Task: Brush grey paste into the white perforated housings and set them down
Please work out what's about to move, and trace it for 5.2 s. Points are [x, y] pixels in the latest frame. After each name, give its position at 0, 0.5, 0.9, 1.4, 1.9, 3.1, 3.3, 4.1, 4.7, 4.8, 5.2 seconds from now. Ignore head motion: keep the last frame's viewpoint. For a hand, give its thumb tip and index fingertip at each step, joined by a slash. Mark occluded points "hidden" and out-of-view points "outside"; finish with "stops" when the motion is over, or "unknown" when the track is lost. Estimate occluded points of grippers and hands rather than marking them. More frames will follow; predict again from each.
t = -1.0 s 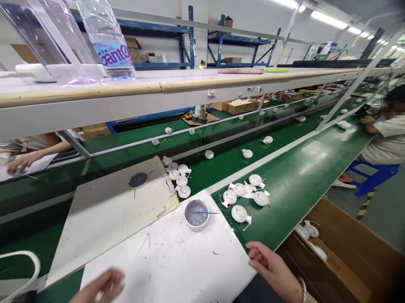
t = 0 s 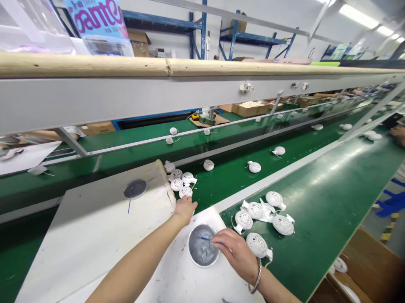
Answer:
blue paste brush: [212, 241] [218, 233] [212, 237] [214, 238] [216, 234] [222, 227] [222, 226] [240, 252] [262, 279] [261, 268] [210, 268]
white perforated housing: [175, 224] [147, 255] outside outside outside outside outside outside outside outside hidden
left hand: [197, 212]/[195, 205] [161, 260]/[147, 236] outside/[148, 278] outside/[152, 294] [134, 292]/[146, 289] [143, 278]/[151, 270] [151, 269]/[157, 264] [166, 274]/[180, 274] [162, 284]/[179, 286] [159, 284]/[178, 287] outside
right hand: [217, 244]/[210, 244] [223, 238]/[218, 238] [217, 246]/[212, 245] [219, 242]/[216, 242] [218, 238]/[216, 238] [232, 226]/[234, 227] [233, 226]/[235, 227] [254, 265]/[256, 266] outside outside outside

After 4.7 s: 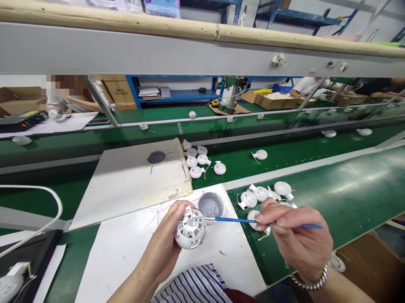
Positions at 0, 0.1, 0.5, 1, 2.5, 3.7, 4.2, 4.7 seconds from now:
blue paste brush: [259, 221] [261, 215] [219, 214] [216, 216] [263, 201] [224, 199] [219, 198] [230, 197]
white perforated housing: [190, 229] [189, 231] hidden hidden [66, 186] hidden hidden hidden
white perforated housing: [196, 173] [196, 173] [196, 173] [196, 173] [196, 173] [180, 209] stops
left hand: [185, 203]/[195, 210] [183, 203]/[195, 211] [198, 216]/[217, 244] [196, 222]/[214, 244] unknown
right hand: [279, 225]/[285, 227] [286, 220]/[293, 219] [221, 251]/[210, 253] [223, 248]/[216, 254] [263, 206]/[255, 197] [225, 199]/[222, 200] [220, 196]/[219, 199] [237, 193]/[238, 195]

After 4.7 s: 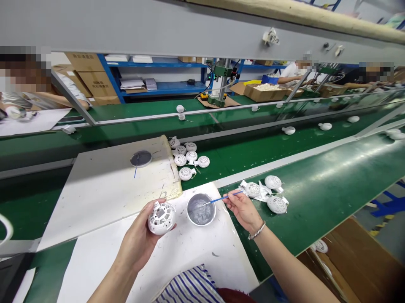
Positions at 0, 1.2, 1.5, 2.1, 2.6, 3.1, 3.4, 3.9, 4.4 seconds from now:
blue paste brush: [220, 199] [240, 232] [203, 214] [207, 212] [199, 207] [251, 202] [235, 198] [222, 199] [211, 204]
white perforated housing: [161, 218] [176, 230] [182, 274] [175, 244] [161, 224] [27, 200] [27, 200] hidden hidden
white perforated housing: [185, 173] [185, 173] [185, 173] [185, 173] [185, 173] [185, 173] [189, 175] [162, 193] [154, 212]
left hand: [155, 203]/[163, 200] [174, 205]/[187, 209] [183, 215]/[209, 235] [185, 229]/[185, 205] [164, 213]/[166, 202] [140, 183]/[139, 178] [195, 180]/[196, 180] [167, 201]/[168, 186] [159, 206]/[151, 194]
right hand: [228, 194]/[229, 195] [249, 234]/[243, 240] [211, 243]/[196, 250] [203, 242]/[189, 238] [206, 228]/[189, 220] [243, 200]/[232, 192] [239, 200]/[237, 198] [227, 200]/[224, 199] [215, 204]/[212, 203]

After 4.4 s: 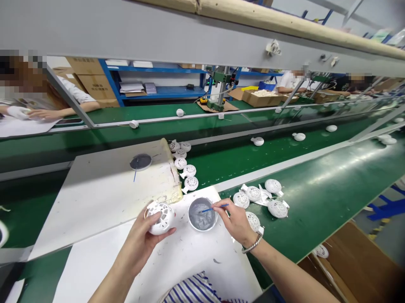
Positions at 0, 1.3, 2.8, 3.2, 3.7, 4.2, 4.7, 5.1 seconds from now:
blue paste brush: [213, 209] [223, 202] [226, 234] [224, 232] [222, 227] [215, 227] [215, 223] [240, 199]
white perforated housing: [159, 218] [167, 227] outside [191, 275] [182, 251] [173, 246] [176, 243] hidden
left hand: [161, 212]/[152, 199] [164, 207]/[171, 207] [187, 228]/[216, 252] [186, 233]/[204, 226] [185, 234]/[189, 218] [183, 243]/[178, 225] [180, 232]/[180, 224] unknown
right hand: [217, 209]/[214, 208] [234, 196]/[235, 199] [219, 252]/[204, 265] [209, 251]/[204, 254] [206, 259]/[191, 242] [204, 250]/[187, 241] [205, 250]/[186, 239] [240, 201]/[231, 198]

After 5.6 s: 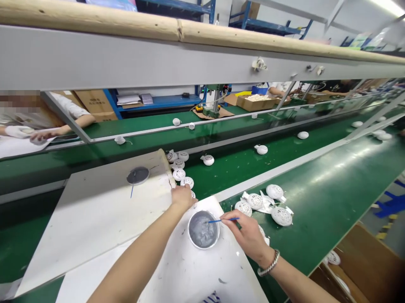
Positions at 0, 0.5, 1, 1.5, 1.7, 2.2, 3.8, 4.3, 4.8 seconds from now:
blue paste brush: [222, 221] [208, 221] [213, 220] [219, 218] [220, 217] [213, 219] [240, 225] [216, 222] [208, 221]
white perforated housing: [190, 196] [157, 205] [152, 248] [141, 272] [150, 261] [173, 259] [5, 252] hidden hidden
white perforated housing: [187, 183] [187, 183] [187, 183] [187, 183] [187, 183] [187, 183] [187, 183] [189, 181] [137, 207]
left hand: [196, 194]/[189, 190] [168, 208]/[157, 200] [163, 243]/[155, 228] [143, 245]/[147, 238] [144, 232]/[155, 233] [168, 228]/[179, 231] [97, 208]/[72, 209] [195, 179]/[188, 175] [148, 210]/[138, 197]
right hand: [226, 221]/[223, 221] [212, 219]/[209, 222] [217, 216]/[217, 217] [230, 210]/[232, 211] [230, 210]/[233, 212] [226, 207]/[228, 209] [249, 226]/[247, 225] [221, 224]/[218, 224] [213, 217]/[213, 219]

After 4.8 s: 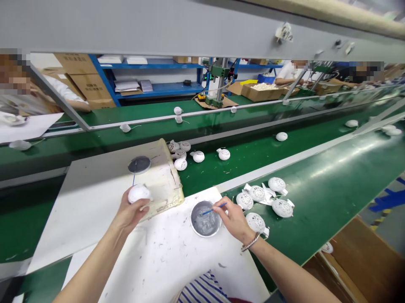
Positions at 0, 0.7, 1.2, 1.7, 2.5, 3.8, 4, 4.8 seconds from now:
blue paste brush: [211, 210] [226, 211] [228, 212] [229, 201] [234, 229] [217, 226] [216, 234] [252, 211]
white perforated housing: [139, 195] [138, 234] outside [176, 232] [189, 227] [185, 267] [178, 267] hidden
left hand: [150, 199]/[140, 185] [144, 230]/[147, 207] [148, 264]/[151, 237] [174, 208]/[177, 207] [185, 203]/[192, 208] [193, 248]/[192, 223] [189, 247]/[185, 223] unknown
right hand: [215, 207]/[216, 209] [230, 207]/[233, 206] [239, 206]/[241, 206] [243, 197]/[243, 199] [249, 231]/[248, 237] [211, 252]/[200, 251] [212, 261]/[195, 253] [253, 214]/[240, 207]

